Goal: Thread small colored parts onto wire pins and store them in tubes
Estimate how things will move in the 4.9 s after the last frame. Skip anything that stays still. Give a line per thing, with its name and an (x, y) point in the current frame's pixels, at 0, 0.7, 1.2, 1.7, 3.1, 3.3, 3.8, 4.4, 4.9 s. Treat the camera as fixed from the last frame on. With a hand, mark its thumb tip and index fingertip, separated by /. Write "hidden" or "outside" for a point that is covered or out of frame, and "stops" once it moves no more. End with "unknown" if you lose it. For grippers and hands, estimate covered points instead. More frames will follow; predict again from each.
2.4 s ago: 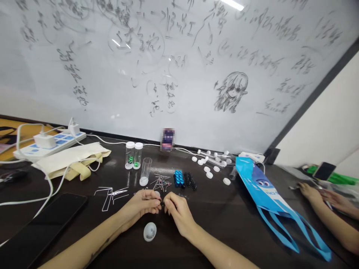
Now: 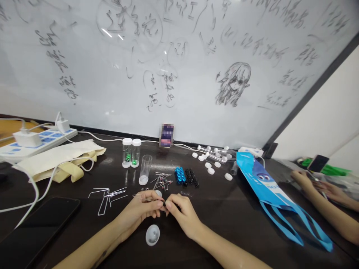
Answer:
right hand: (166, 203)/(167, 214) (164, 207)/(167, 209) (164, 205)/(164, 204) (166, 204)/(164, 199) (167, 201)/(166, 210) (162, 208)/(161, 206) (164, 207)/(163, 208) (165, 204)/(165, 199) (165, 205)/(163, 200)

